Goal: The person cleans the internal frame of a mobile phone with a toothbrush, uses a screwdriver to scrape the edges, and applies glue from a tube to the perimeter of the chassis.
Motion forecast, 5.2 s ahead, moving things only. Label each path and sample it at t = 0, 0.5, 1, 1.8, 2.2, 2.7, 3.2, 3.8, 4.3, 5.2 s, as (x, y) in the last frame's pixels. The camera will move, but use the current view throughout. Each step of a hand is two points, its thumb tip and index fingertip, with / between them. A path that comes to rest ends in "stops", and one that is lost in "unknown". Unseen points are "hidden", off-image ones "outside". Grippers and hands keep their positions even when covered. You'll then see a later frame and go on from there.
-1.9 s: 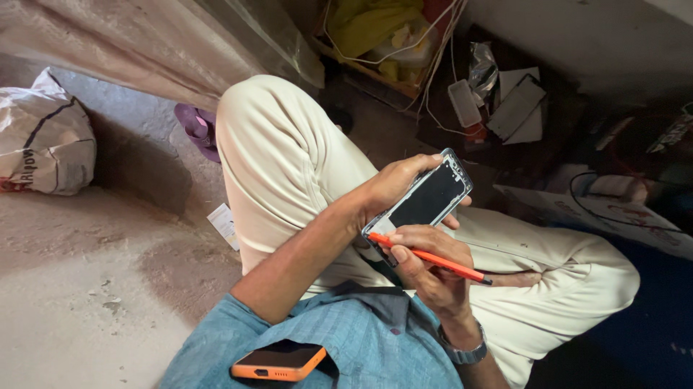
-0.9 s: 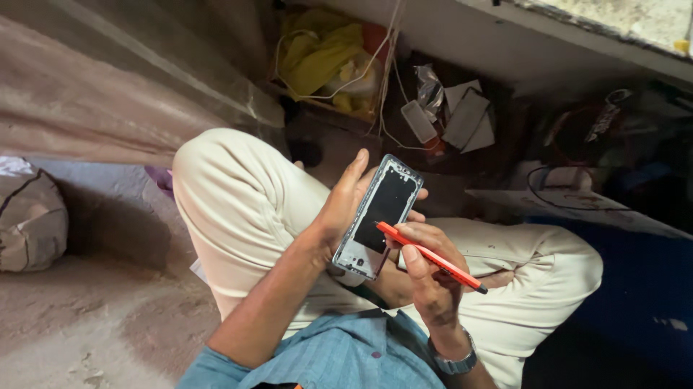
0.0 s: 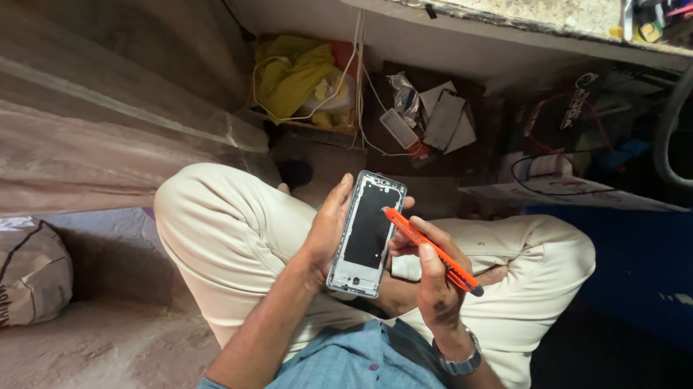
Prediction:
mobile phone chassis: (367, 234) (394, 249) (393, 253) stops
orange utility knife: (432, 251) (428, 247) (421, 244) (444, 243) (441, 243) (435, 243) (436, 243) (436, 242) (442, 245) (419, 241)
left hand: (346, 175)/(396, 189) (359, 197)/(395, 181) (359, 201)/(395, 184) stops
right hand: (428, 245)/(417, 219) (435, 243)/(417, 213) (422, 238)/(410, 210) (445, 236)/(436, 212) (439, 235)/(434, 213) (432, 237)/(427, 212) (434, 236)/(429, 213) (434, 237)/(429, 213) (440, 238)/(434, 214) (412, 235)/(412, 214)

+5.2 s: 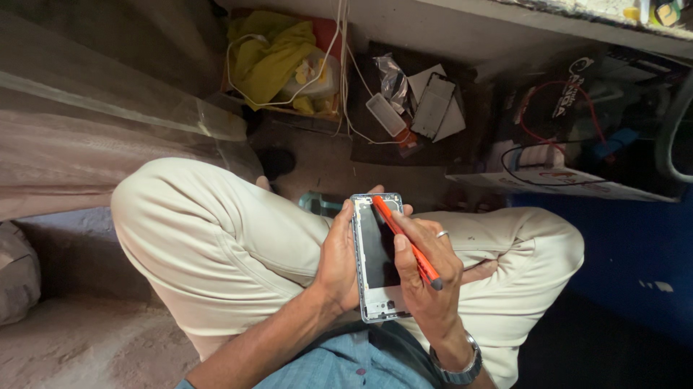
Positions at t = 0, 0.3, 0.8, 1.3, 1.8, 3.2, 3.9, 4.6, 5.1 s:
orange utility knife: (407, 242) (405, 241) (410, 243) (419, 241) (422, 241) (395, 244) (395, 242) (404, 239) (415, 242)
right hand: (400, 236)/(400, 212) (398, 236)/(397, 212) (404, 235)/(403, 215) (415, 233)/(415, 211) (418, 233)/(417, 211) (386, 240)/(385, 213) (388, 238)/(387, 212) (397, 232)/(395, 210) (411, 232)/(407, 211)

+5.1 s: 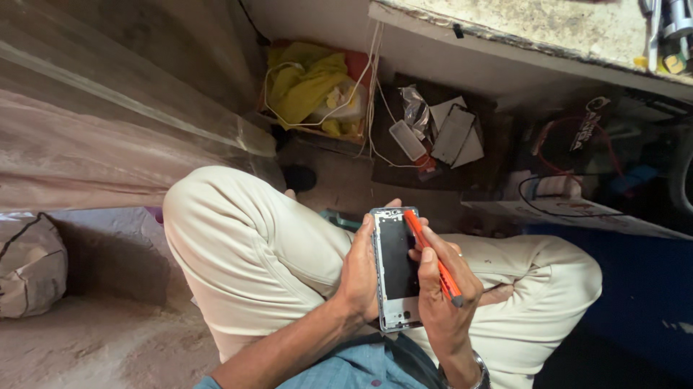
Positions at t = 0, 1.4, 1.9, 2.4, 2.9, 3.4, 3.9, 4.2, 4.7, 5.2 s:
mobile phone chassis: (398, 268) hidden hidden hidden (311, 269) (319, 261) (326, 266) (334, 268) (324, 272) (319, 254)
orange utility knife: (433, 257) hidden hidden hidden (469, 130) (457, 30) (474, 44) stops
red and white toothbrush: hidden hidden hidden hidden (421, 5) (451, 8) (431, 133) (376, 209) (433, 220) (405, 283)
right hand: (430, 247)/(426, 227) (289, 231)/(289, 226) unknown

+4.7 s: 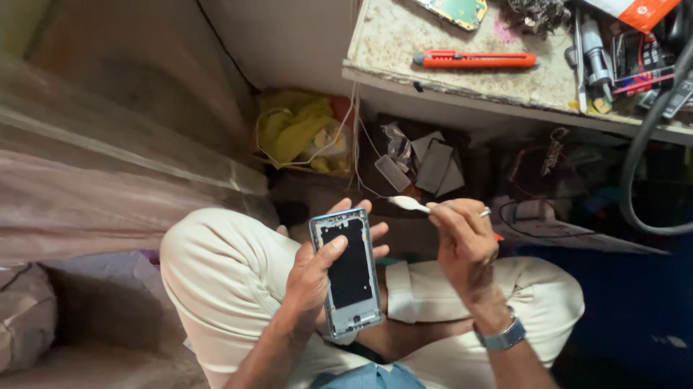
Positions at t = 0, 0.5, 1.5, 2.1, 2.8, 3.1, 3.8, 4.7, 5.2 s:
mobile phone chassis: (346, 272) (340, 260) (315, 255) (292, 249) (290, 249) (317, 253) (369, 227) (328, 219) (400, 266)
red and white toothbrush: (446, 216) (424, 278) (377, 239) (471, 240) (466, 35) stops
black and red glue tube: (633, 56) (633, 56) (633, 56) (633, 56) (633, 56) (633, 56) (633, 56) outside (658, 237)
small black glue cap: hidden hidden hidden hidden hidden hidden hidden (648, 57) (592, 200)
left hand: (343, 238)/(350, 201) (331, 225)/(335, 190) (271, 226)/(302, 181) (235, 219)/(262, 176) (264, 217)/(266, 182) (291, 215)/(296, 177) (326, 226)/(368, 178) (303, 186)/(353, 168) (384, 252)/(395, 244)
right hand: (434, 210)/(429, 201) (412, 275)/(411, 263) (364, 247)/(356, 228) (464, 240)/(469, 224) (433, 135)/(429, 117) (360, 274)/(347, 256) (452, 248)/(435, 229) outside (609, 244)/(605, 230)

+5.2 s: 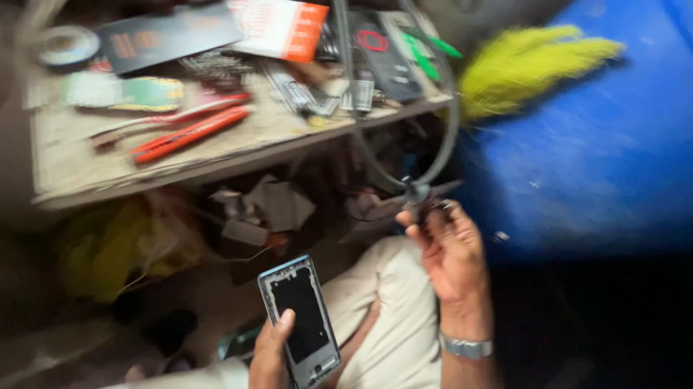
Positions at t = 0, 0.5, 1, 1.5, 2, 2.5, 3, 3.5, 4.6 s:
mobile phone chassis: (300, 322) (421, 304) (439, 303) (443, 315) stops
black and red glue tube: (427, 210) (486, 241) (481, 256) (423, 290) (434, 282) (438, 277) (407, 291) (392, 298) (448, 275)
small black glue cap: (408, 185) (445, 224) (450, 244) (391, 279) (169, 158) (196, 137) stops
left hand: (286, 314)/(299, 296) (411, 304)/(412, 299) (425, 303)/(410, 307) (400, 284)/(402, 277) (191, 162)/(178, 155) (219, 170)/(212, 158) (374, 283)/(375, 280) (365, 283)/(360, 281) (260, 269)/(246, 274)
right hand: (435, 213)/(429, 203) (479, 256)/(469, 248) (467, 273)/(461, 259) (422, 299)/(408, 292) (435, 288)/(421, 280) (428, 290)/(420, 278) (404, 302)/(394, 291) (397, 304)/(378, 299) (452, 282)/(439, 275)

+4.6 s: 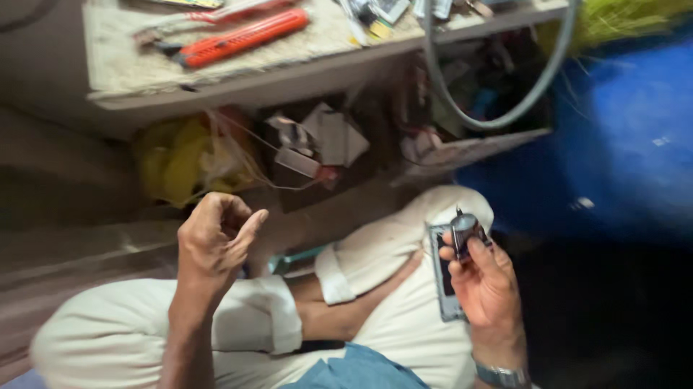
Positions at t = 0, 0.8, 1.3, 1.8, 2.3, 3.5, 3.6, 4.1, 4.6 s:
mobile phone chassis: (452, 272) (448, 254) (377, 262) (319, 295) (321, 299) stops
black and red glue tube: (468, 234) (483, 241) (422, 245) (349, 266) (331, 275) stops
left hand: (259, 209)/(246, 213) (436, 237)/(432, 233) (363, 240)/(381, 217) (275, 250)/(330, 227) (280, 254)/(334, 230) stops
right hand: (477, 240)/(463, 231) (484, 249)/(477, 236) (426, 254)/(418, 238) (351, 276)/(347, 260) (329, 280)/(333, 264) (328, 286)/(331, 268) (328, 287)/(331, 268) (327, 287)/(330, 270) (330, 281)/(335, 267)

